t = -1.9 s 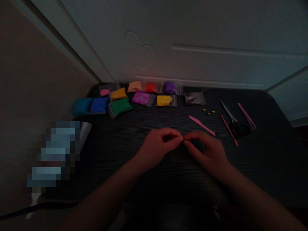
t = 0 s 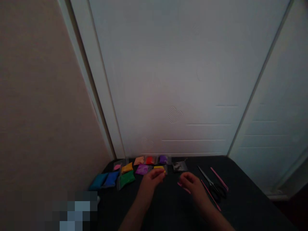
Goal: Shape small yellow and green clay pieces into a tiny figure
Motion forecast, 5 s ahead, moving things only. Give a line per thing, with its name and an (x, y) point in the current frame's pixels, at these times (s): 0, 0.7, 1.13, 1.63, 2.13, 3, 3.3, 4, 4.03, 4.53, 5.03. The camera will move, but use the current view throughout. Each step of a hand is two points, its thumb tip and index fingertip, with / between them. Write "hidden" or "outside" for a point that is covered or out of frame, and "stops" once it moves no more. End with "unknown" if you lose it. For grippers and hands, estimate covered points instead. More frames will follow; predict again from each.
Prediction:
small yellow clay piece with green base: (165, 171) (173, 161) (173, 156) (155, 143) (156, 138) (179, 157) (172, 152) (168, 158) stops
small green clay piece: hidden (180, 159) (190, 154) (196, 156) (201, 151) hidden hidden (182, 153) (181, 154) (176, 157) (174, 159)
left hand: (165, 174)/(166, 172) (172, 161)/(174, 161) (172, 157)/(173, 155) (154, 145)/(154, 142) (156, 140)/(157, 138) (177, 159)/(178, 159) (170, 154)/(172, 153) (168, 158)/(168, 156) (168, 158)/(168, 157) (170, 160)/(171, 159) (171, 161)/(172, 160)
right hand: (181, 178)/(181, 181) (182, 160)/(181, 158) (190, 156)/(189, 154) (197, 158)/(196, 157) (201, 154)/(200, 152) outside unknown

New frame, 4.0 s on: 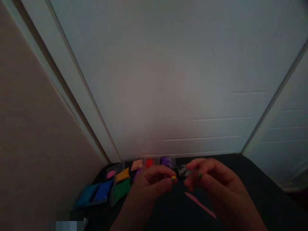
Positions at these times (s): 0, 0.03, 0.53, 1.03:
small green clay piece: (201, 176) (199, 178) (190, 184) (186, 185)
left hand: (174, 179)/(173, 174) (174, 181)/(174, 175) (177, 182)/(178, 178) (178, 184)/(180, 180)
right hand: (201, 176)/(201, 176) (199, 178)/(199, 178) (191, 184)/(190, 185) (189, 186)/(186, 187)

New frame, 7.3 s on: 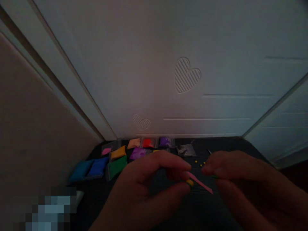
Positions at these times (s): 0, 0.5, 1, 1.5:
small yellow clay piece with green base: (190, 183) (197, 194) (201, 194) (201, 190)
left hand: (188, 184)/(189, 170) (194, 194)/(195, 175) (198, 194)/(201, 176) (197, 188)/(194, 181)

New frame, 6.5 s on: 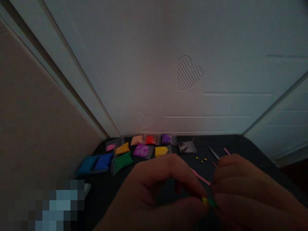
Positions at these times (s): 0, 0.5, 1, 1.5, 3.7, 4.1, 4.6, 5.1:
small yellow clay piece with green base: (205, 201) (209, 207) (206, 207) (206, 203) (216, 213) (214, 214) (213, 224) (212, 221)
small green clay piece: (212, 203) (213, 209) (212, 208) (210, 206) (213, 207) (212, 207) (211, 218) (211, 213)
left hand: (204, 208)/(206, 197) (204, 215)/(203, 200) (203, 214)/(201, 202) (196, 214)/(194, 198) (201, 209)/(205, 198) (205, 217)/(213, 207) (205, 225)/(208, 220) (205, 223)/(208, 218)
right hand: (213, 213)/(208, 200) (216, 215)/(214, 209) (209, 214)/(202, 207) (212, 215)/(209, 207) (216, 224)/(219, 221) (213, 225)/(211, 211) outside/(210, 208) outside/(214, 224)

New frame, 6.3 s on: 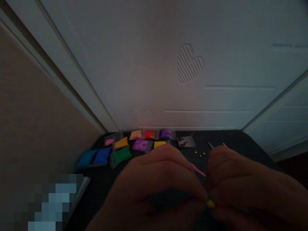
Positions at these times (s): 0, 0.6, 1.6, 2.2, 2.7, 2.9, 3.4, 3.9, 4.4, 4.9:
small yellow clay piece with green base: (210, 204) (208, 198) (208, 164) (205, 158) (202, 157) (203, 158) (203, 156) (203, 155) (203, 154) (203, 158)
small green clay piece: (210, 198) (206, 192) (205, 165) (202, 158) (200, 153) (200, 153) (200, 152) (200, 153) (200, 154) (200, 156)
left hand: (202, 206)/(205, 200) (198, 200)/(202, 196) (201, 164)/(202, 162) (200, 161)/(200, 156) (198, 159)/(201, 156) (198, 159)/(200, 157) (199, 160)/(199, 156) (200, 160)/(199, 155) (199, 161)/(203, 158) (198, 163)/(202, 161)
right hand: (213, 219)/(210, 202) (212, 215)/(207, 200) (210, 176)/(207, 163) (205, 170)/(204, 156) (208, 171)/(208, 152) (209, 169)/(206, 155) (210, 166)/(210, 155) (210, 169)/(209, 161) (209, 167)/(208, 161) (208, 171)/(206, 169)

